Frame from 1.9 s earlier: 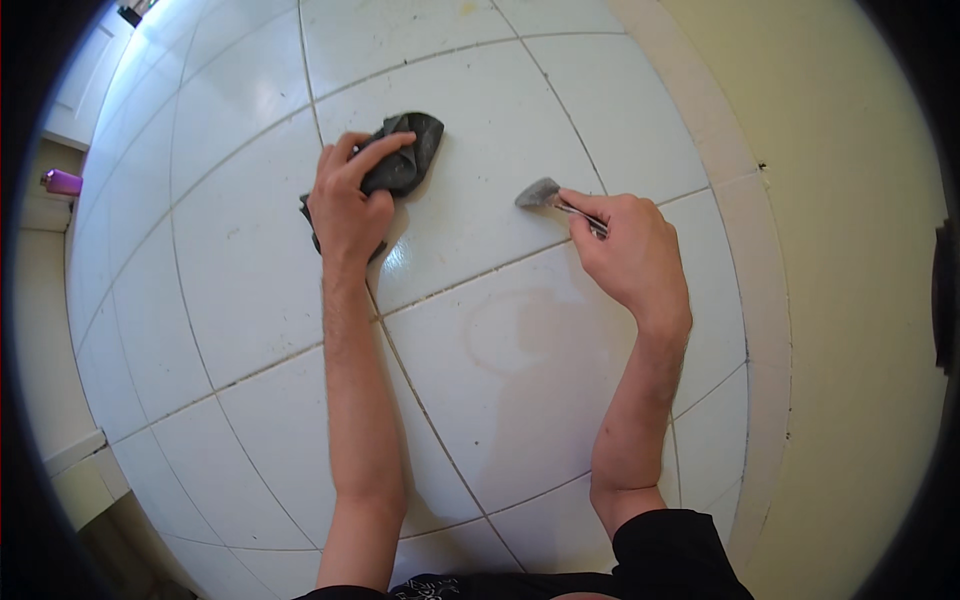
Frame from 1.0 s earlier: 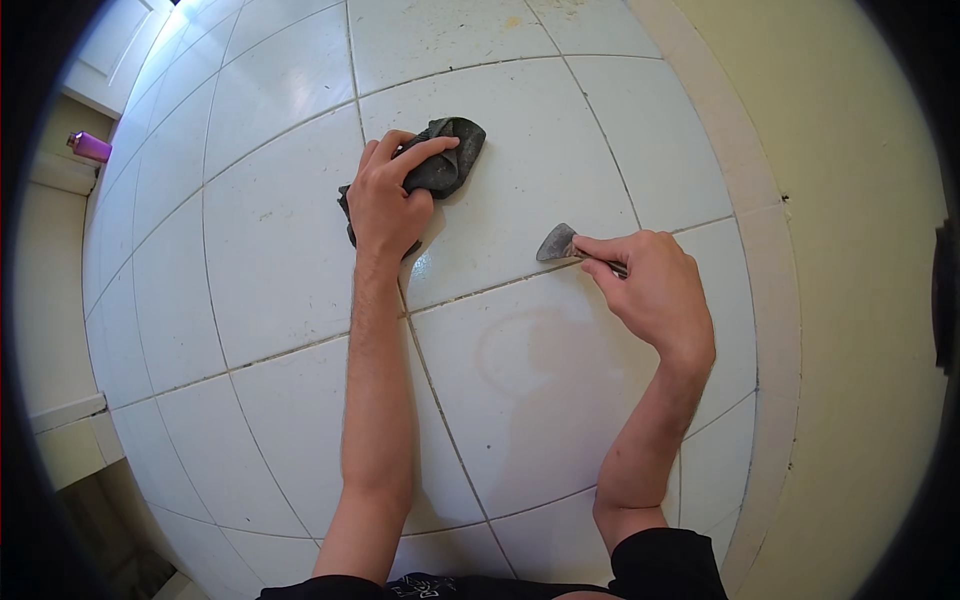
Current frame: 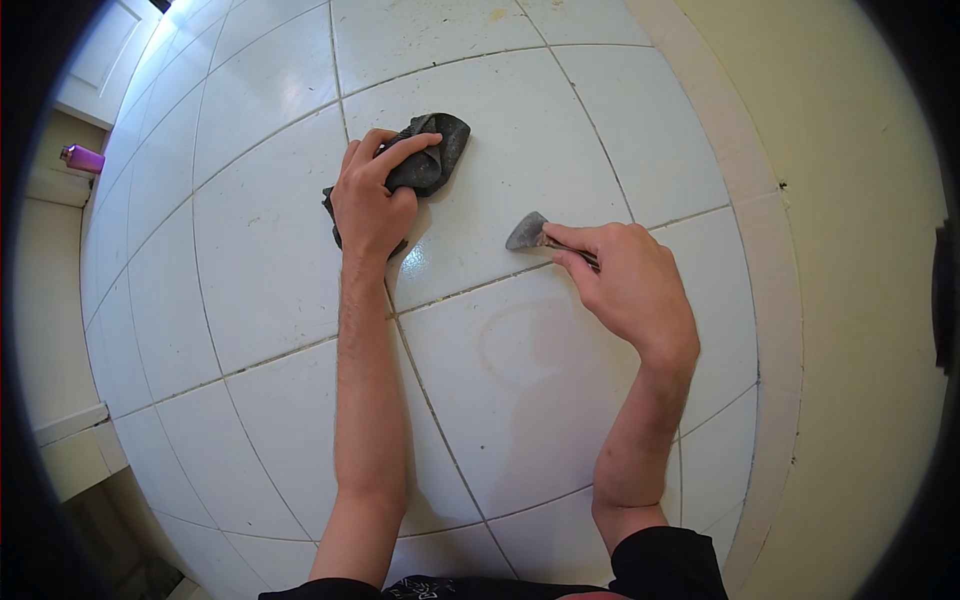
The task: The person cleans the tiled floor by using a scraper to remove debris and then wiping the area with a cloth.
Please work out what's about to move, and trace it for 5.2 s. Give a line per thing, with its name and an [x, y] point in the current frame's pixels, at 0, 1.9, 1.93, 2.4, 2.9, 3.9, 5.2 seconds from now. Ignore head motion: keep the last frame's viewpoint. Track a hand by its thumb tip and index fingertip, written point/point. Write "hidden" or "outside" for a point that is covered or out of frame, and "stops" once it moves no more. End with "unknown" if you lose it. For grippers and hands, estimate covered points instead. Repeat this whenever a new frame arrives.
metal scraper: [542, 237] [557, 200] [558, 199] [563, 192] [562, 194] [554, 194] [531, 194]
right hand: [568, 257]/[560, 236] [576, 220]/[568, 206] [576, 219]/[569, 205] [577, 210]/[570, 193] [581, 217]/[574, 204] [573, 219]/[565, 206] [551, 218]/[540, 200]

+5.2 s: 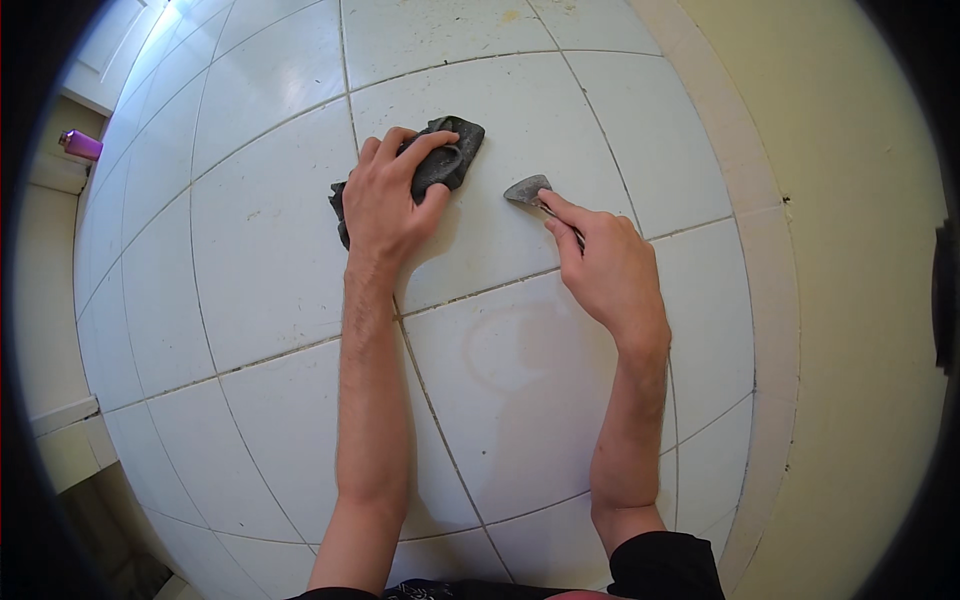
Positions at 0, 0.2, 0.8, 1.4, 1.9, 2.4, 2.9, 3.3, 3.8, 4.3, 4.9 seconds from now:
dark gray cloth: [426, 167] [426, 167] [414, 155] [395, 148] [410, 161] [402, 158] [403, 158] [387, 170] [398, 153] stops
metal scraper: [540, 199] [537, 201] [536, 184] [529, 196] [492, 248] [469, 249] [461, 257] [461, 257] [460, 262] stops
left hand: [417, 189]/[451, 141] [435, 183]/[451, 139] [429, 171]/[426, 115] [412, 159]/[409, 105] [420, 176]/[427, 115] [397, 181]/[415, 117] [398, 179]/[413, 114] [386, 199]/[393, 129] [380, 180]/[396, 124] stops
right hand: [560, 224]/[549, 206] [560, 226]/[549, 207] [561, 208]/[550, 184] [554, 214]/[545, 196] [525, 251]/[510, 238] [503, 263]/[490, 247] [493, 285]/[482, 260] [488, 284]/[478, 257] stops

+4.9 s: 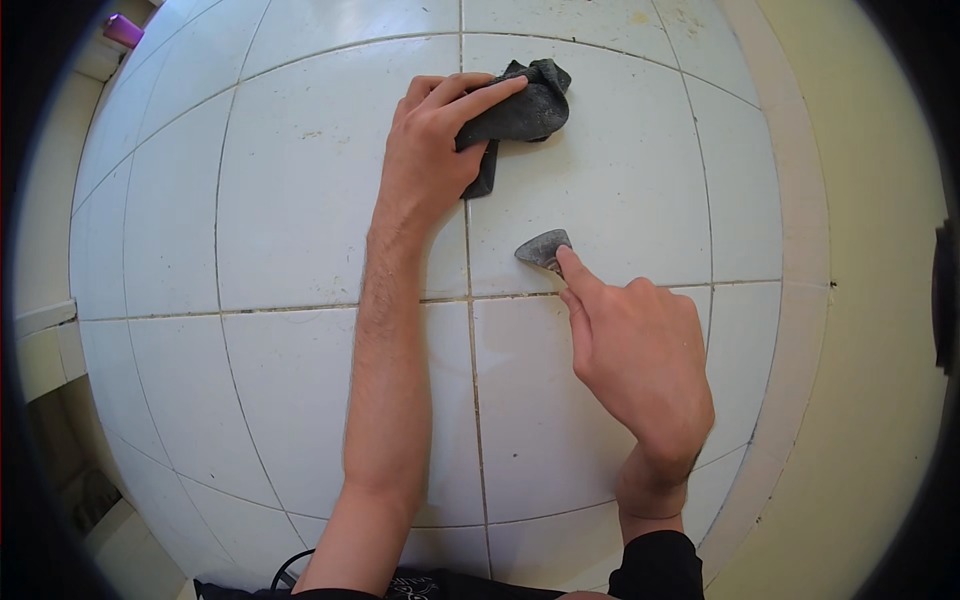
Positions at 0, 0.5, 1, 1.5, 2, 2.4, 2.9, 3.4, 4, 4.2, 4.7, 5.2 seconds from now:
dark gray cloth: [507, 114] [508, 113] [510, 112] [509, 114] [513, 115] [511, 114] [481, 95] stops
metal scraper: [555, 261] [552, 252] [537, 244] [531, 240] stops
right hand: [578, 292]/[571, 259] [573, 287]/[567, 255] [560, 287]/[554, 250] [571, 294]/[555, 241] [550, 283]/[540, 244] [551, 282]/[541, 245] [550, 281]/[541, 245] [554, 281]/[545, 246] [551, 280]/[542, 243] [553, 277]/[546, 244] [547, 281]/[542, 245] [543, 283]/[541, 242]

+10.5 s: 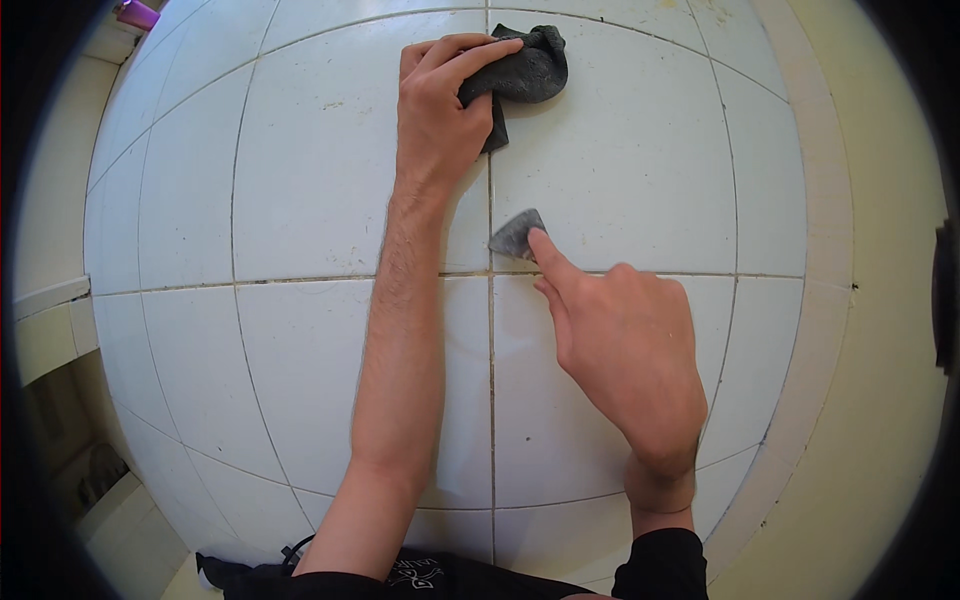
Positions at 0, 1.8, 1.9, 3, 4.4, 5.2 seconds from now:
metal scraper: [530, 247] [523, 251] [523, 253] [551, 273] [556, 243] [549, 250]
right hand: [551, 284]/[546, 246] [539, 291]/[536, 250] [538, 290]/[536, 249] [578, 301]/[566, 272] [592, 293]/[585, 252] [585, 299]/[565, 262]

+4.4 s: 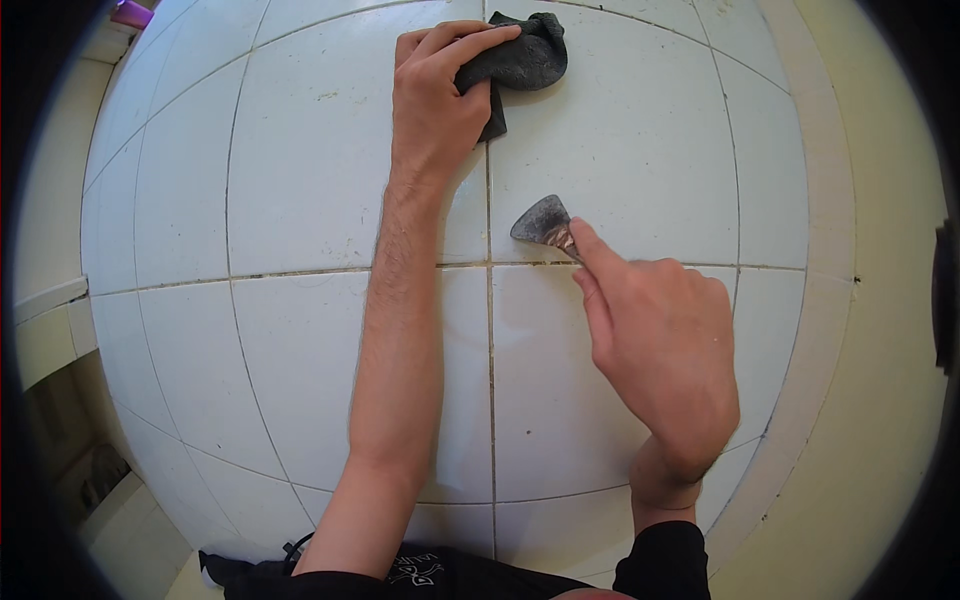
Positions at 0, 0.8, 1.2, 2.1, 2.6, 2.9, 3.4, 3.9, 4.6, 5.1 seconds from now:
right hand: [593, 283]/[586, 242] [587, 290]/[566, 252] stops

